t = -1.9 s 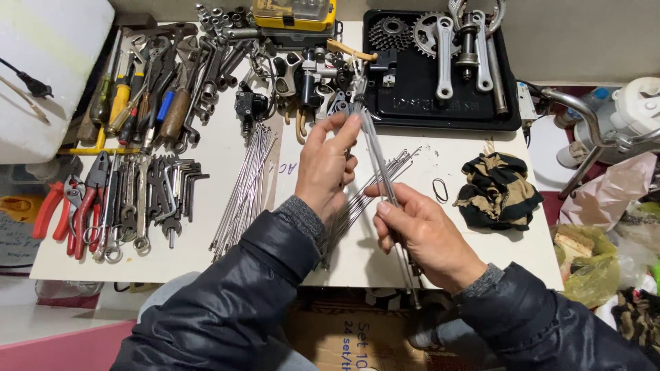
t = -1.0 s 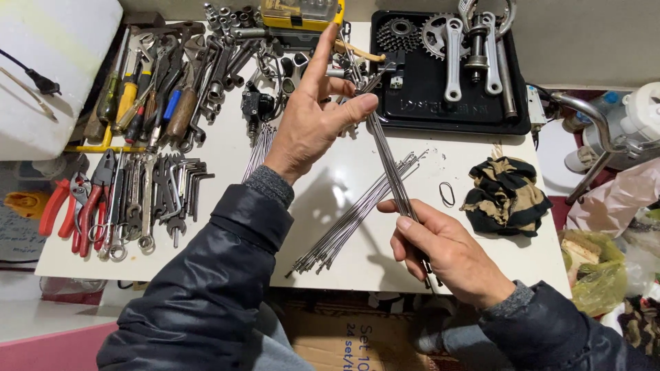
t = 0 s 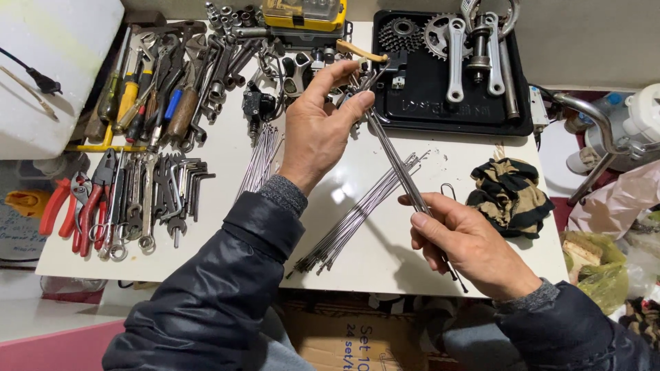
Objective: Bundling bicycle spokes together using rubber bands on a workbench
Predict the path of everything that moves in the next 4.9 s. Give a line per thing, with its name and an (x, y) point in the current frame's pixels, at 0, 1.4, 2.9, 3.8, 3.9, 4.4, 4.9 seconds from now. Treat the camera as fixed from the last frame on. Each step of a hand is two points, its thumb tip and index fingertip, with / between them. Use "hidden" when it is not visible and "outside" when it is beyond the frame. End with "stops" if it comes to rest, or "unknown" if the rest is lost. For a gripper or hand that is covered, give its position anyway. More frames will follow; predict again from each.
bundle of steel bicycle spokes: (403, 175) (386, 159) (374, 159) (408, 159) (412, 160) (401, 154) (399, 151)
left hand: (368, 97)/(359, 66) (340, 81)/(340, 72) (337, 91)/(341, 97) (364, 97)/(365, 110) (379, 113)/(365, 104) (357, 102)/(351, 102) (352, 99)/(344, 124)
right hand: (414, 219)/(403, 217) (423, 203)/(417, 216) (359, 219)/(391, 183) (432, 195)/(429, 204) (431, 193)/(427, 202) (426, 177)/(418, 179) (436, 171)/(429, 167)

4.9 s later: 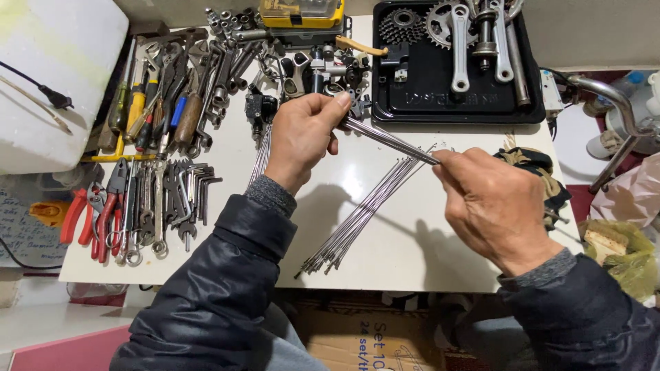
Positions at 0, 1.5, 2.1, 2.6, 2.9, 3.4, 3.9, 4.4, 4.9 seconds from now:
bundle of steel bicycle spokes: (400, 145) (425, 170) (420, 167) (422, 174) (417, 160) (428, 162) (421, 172) (428, 166) (431, 153)
black rubber band: hidden (362, 151) (351, 148) (357, 154) (343, 133) (351, 148) (344, 159) (356, 146) (355, 144)
left hand: (350, 95)/(343, 121) (357, 143)/(359, 143) (347, 139)/(347, 144) (352, 148)/(354, 158) (336, 127)/(344, 133) (343, 145)/(350, 145) (336, 156)/(350, 151) (350, 145)/(361, 138) (345, 144)/(357, 138)
right hand: (438, 164)/(432, 161) (464, 183)/(464, 178) (464, 173)/(452, 168) (462, 190)/(454, 185) (451, 165)/(453, 169) (468, 164)/(465, 160) (495, 176)/(462, 179) (471, 178)/(469, 177) (481, 151)/(471, 154)

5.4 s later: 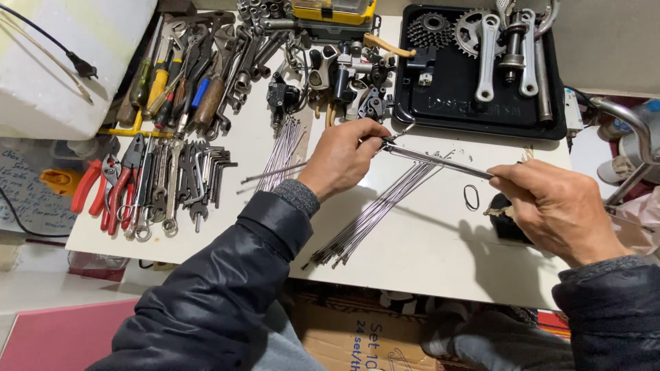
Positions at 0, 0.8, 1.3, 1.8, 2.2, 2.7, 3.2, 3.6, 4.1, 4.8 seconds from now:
bundle of steel bicycle spokes: (456, 167) (445, 159) (458, 158) (440, 168) (452, 158) (450, 167) (343, 210) (342, 189) (270, 153) (219, 156)
loose bunch of steel bicycle spokes: hidden hidden hidden hidden hidden hidden (470, 142) (575, 181) (482, 160) (291, 181)
black rubber band: (386, 142) (377, 129) (383, 126) (387, 123) (390, 119) (388, 130) (380, 120) (359, 90) (244, 46) (179, 46)
left hand: (378, 136)/(388, 137) (370, 135)/(372, 134) (374, 133)/(379, 130) (380, 129)/(382, 123) (384, 127)/(385, 118) (382, 127)/(379, 132) (375, 118)/(378, 123) (351, 88)/(361, 93) (241, 44)/(245, 53) (180, 48)/(186, 56)
right hand: (497, 184)/(490, 173) (499, 169)/(484, 166) (498, 181)/(493, 167) (474, 196)/(469, 206) (492, 183)/(490, 172) (480, 205)/(470, 195) (480, 179)/(480, 206) (526, 146)/(518, 204) (441, 166)/(440, 214) (286, 204)/(284, 200)

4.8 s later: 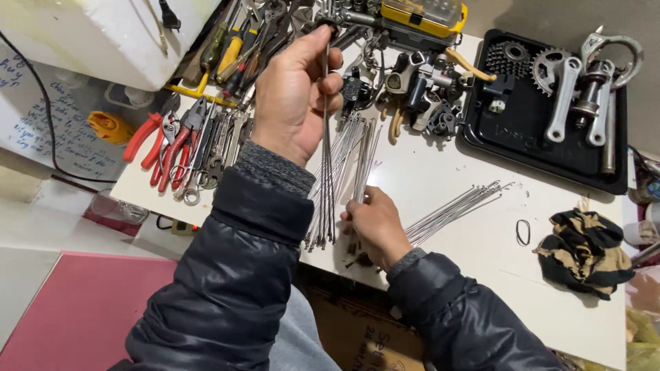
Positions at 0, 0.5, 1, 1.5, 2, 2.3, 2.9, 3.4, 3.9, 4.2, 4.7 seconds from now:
bundle of steel bicycle spokes: (327, 144) (352, 159) (473, 204) (491, 211) (504, 192) (512, 188) (520, 190) (538, 196) (552, 195) (560, 202) (644, 240)
black rubber band: (327, 28) (367, 42) (458, 104) (472, 110) (475, 119) (477, 124) (481, 136) (483, 145) (509, 127) (500, 122) (521, 243)
left hand: (327, 30)/(328, 39) (366, 48)/(369, 52) (465, 109)/(462, 110) (482, 119)/(481, 91) (476, 127)/(477, 130) (470, 125)/(469, 136) (484, 124)/(479, 127) (479, 138)/(481, 121) (499, 128)/(508, 115) (492, 123)/(497, 110) (525, 241)/(519, 233)
right hand: (354, 202)/(349, 197) (389, 166)/(368, 178) (471, 221)/(454, 204) (502, 239)/(470, 229) (535, 241)/(515, 238) (550, 236)/(541, 227) (556, 241)/(541, 247) (583, 241)/(569, 234) (579, 250)/(562, 253) (596, 256)/(580, 257) (638, 270)/(631, 266)

